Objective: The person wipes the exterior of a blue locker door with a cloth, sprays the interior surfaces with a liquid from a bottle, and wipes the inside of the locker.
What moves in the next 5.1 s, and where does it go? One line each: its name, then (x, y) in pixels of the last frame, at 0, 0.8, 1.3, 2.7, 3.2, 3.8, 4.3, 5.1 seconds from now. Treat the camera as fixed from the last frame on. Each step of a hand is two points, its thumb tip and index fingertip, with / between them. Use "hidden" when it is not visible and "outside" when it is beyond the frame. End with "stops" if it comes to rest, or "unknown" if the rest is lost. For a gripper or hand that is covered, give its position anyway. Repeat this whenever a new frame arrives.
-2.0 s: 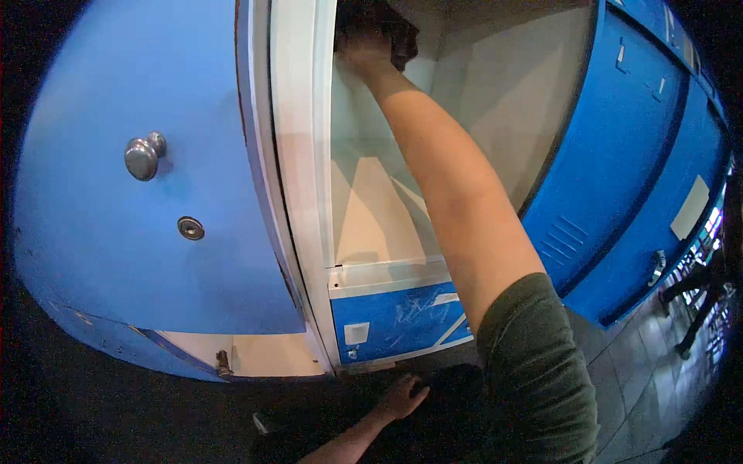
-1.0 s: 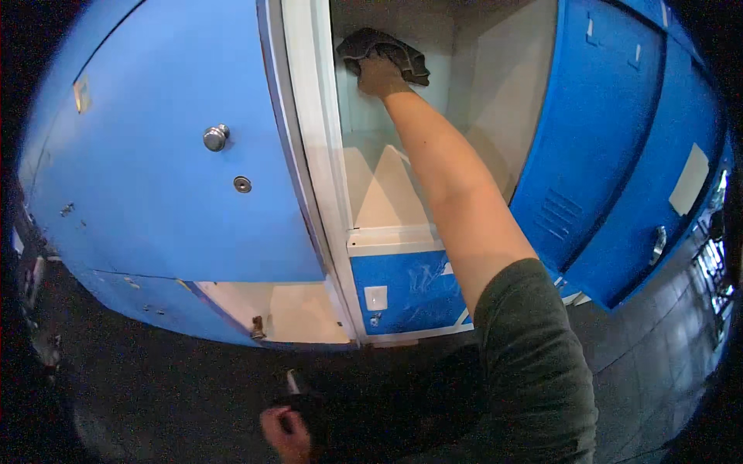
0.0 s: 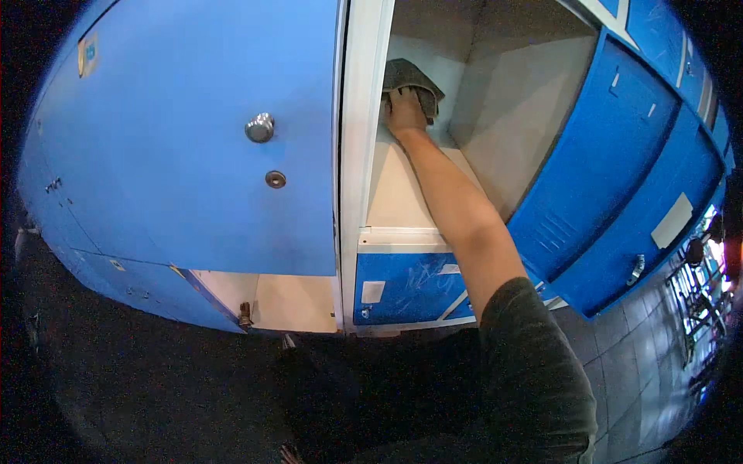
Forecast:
dark gray cloth: (410, 85) (405, 90) (410, 30) (406, 29) (452, 34) (465, 32) (452, 23) (417, 22)
left hand: (273, 431)/(274, 433) (261, 432)/(262, 435) (402, 369)/(388, 362) (410, 359)/(399, 356) (412, 358)/(402, 353) (411, 356)/(398, 355) (411, 358)/(400, 357) (279, 340)/(348, 321)
right hand: (389, 102)/(393, 88) (387, 104)/(392, 89) (374, 34)/(391, 20) (379, 37)/(386, 21) (414, 27)/(434, 15) (433, 26)/(444, 13) (432, 23)/(440, 10) (387, 33)/(391, 21)

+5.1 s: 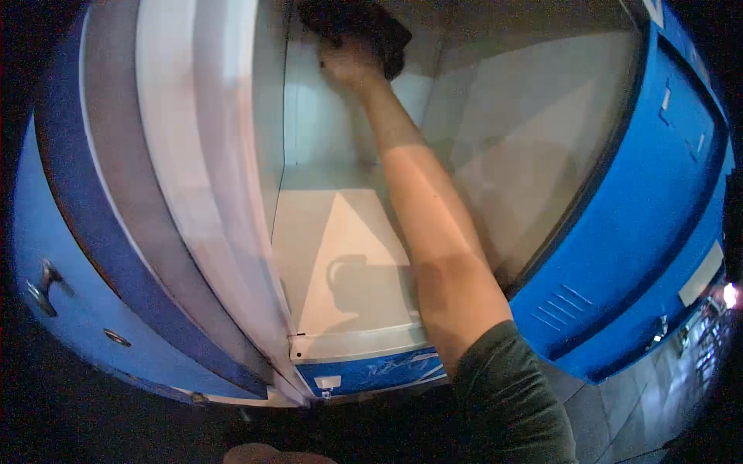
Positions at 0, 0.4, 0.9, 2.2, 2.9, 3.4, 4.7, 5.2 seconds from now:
dark gray cloth: (358, 28) (387, 44) (363, 31) (329, 34) (339, 45) (404, 39) (343, 55) (344, 52)
right hand: (319, 45)/(326, 31) (339, 31)/(356, 16) (333, 36)/(350, 16) (300, 46)/(311, 25) (307, 59)/(324, 34) (355, 36)/(375, 19) (306, 73)/(319, 47) (303, 68)/(321, 38)

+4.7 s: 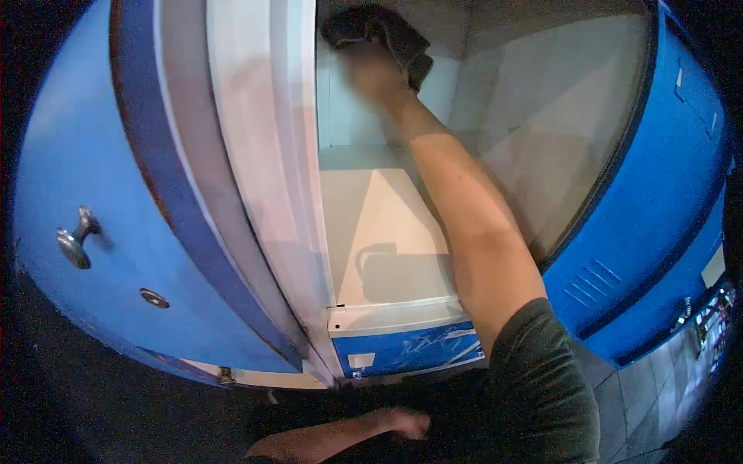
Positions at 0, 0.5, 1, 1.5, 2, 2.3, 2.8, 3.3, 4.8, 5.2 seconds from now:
dark gray cloth: (377, 38) (378, 35) (374, 39) (364, 47) (419, 53) (401, 54) (376, 50) (387, 51) (376, 53) (422, 38)
left hand: (424, 434)/(408, 433) (424, 431)/(408, 431) (420, 435)/(405, 435) (411, 463)/(399, 463) outside outside outside outside outside (453, 430)/(432, 435)
right hand: (342, 55)/(353, 31) (339, 50)/(355, 23) (335, 58)/(345, 34) (328, 70)/(344, 46) (371, 36)/(389, 22) (356, 60)/(370, 37) (342, 64)/(354, 34) (353, 69)/(364, 39) (348, 61)/(364, 38) (381, 31)/(411, 19)

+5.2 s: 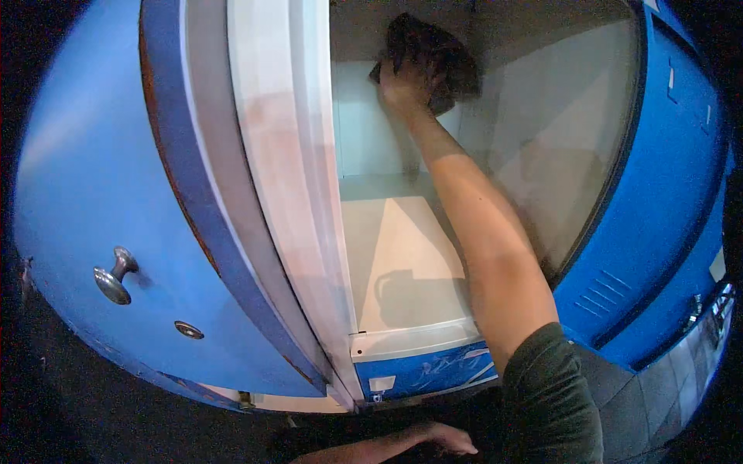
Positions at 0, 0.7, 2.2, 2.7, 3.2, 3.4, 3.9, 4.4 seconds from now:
dark gray cloth: (427, 58) (445, 58) (422, 125) (406, 130) (407, 118) (432, 108) (384, 107) (409, 73)
left hand: (477, 448)/(456, 453) (487, 424)/(468, 453) (479, 431)/(474, 452) (476, 442)/(462, 452) (425, 233)/(422, 219) (437, 173)/(423, 156) (411, 111)/(393, 88) (433, 78)/(425, 52)
right hand: (387, 53)/(414, 39) (410, 67)/(430, 49) (402, 135)/(413, 121) (383, 156)/(388, 143) (370, 129)/(376, 122) (387, 112)/(398, 115) (390, 418)/(387, 418) (359, 446)/(361, 440)

